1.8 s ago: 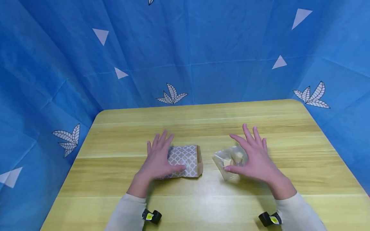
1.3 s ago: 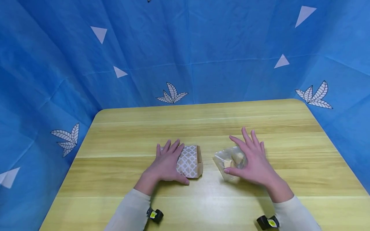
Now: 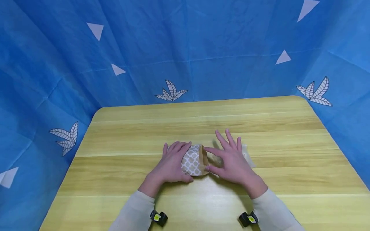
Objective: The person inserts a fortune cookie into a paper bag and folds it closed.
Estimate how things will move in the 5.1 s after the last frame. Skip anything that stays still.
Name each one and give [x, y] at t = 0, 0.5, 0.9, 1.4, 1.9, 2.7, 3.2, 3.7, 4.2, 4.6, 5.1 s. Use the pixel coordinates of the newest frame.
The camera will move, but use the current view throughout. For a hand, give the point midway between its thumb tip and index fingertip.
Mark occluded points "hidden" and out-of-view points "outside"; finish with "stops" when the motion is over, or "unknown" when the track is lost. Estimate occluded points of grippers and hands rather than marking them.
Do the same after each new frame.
right hand: [206, 158] [205, 159] [205, 158] [205, 160] [203, 161] [202, 161] [201, 163] [201, 162] [203, 160] [213, 156] [226, 163]

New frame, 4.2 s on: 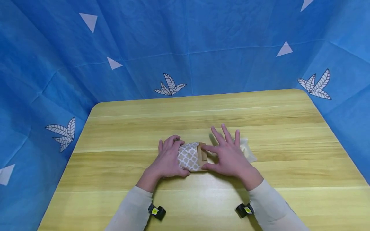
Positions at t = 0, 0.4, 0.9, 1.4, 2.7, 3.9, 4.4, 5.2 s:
fortune cookie in clear wrapper: hidden [222, 153] [227, 158] [226, 156] [223, 156] [218, 152] [214, 156] [209, 157]
right hand: [202, 156] [213, 151] [225, 158] [223, 156] [223, 155] [219, 152] [215, 156] [210, 155]

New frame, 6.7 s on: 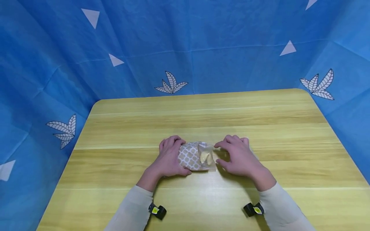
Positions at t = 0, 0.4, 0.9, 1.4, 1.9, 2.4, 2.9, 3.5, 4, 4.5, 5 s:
right hand: [215, 155] [211, 155] [204, 156] [203, 155] [202, 155] [201, 155] [201, 155] [221, 147] [237, 148] [241, 151] [241, 149]

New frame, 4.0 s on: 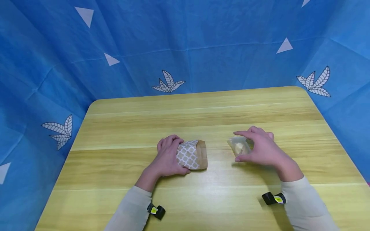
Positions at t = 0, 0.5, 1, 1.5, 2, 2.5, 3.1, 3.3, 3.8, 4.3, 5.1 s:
fortune cookie in clear wrapper: [240, 148] [240, 148] [239, 148] [240, 147] [236, 146] [230, 150] [217, 153] [213, 153] [206, 153] [204, 153] [201, 153]
right hand: [234, 146] [239, 149] [238, 148] [240, 147] [237, 148] [232, 150] [220, 152] [217, 154] [209, 155] [208, 154] [205, 155]

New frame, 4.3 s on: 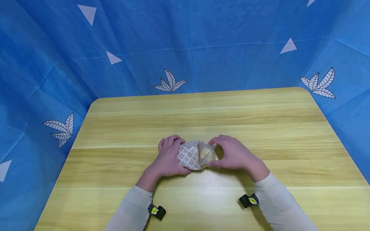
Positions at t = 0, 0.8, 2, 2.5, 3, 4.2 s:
right hand: [210, 155] [206, 156] [210, 153] [209, 153] [206, 154] [202, 156]

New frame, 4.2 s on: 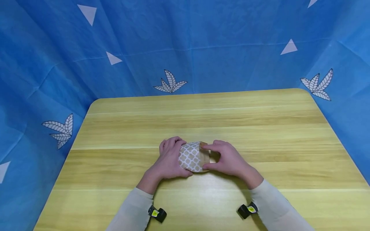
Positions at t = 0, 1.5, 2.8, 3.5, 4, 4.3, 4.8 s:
left hand: [191, 157] [191, 157] [192, 157] [192, 157] [192, 157] [192, 155] [194, 149]
right hand: [202, 157] [201, 157] [201, 158] [203, 159] [207, 151] [212, 153] [213, 157]

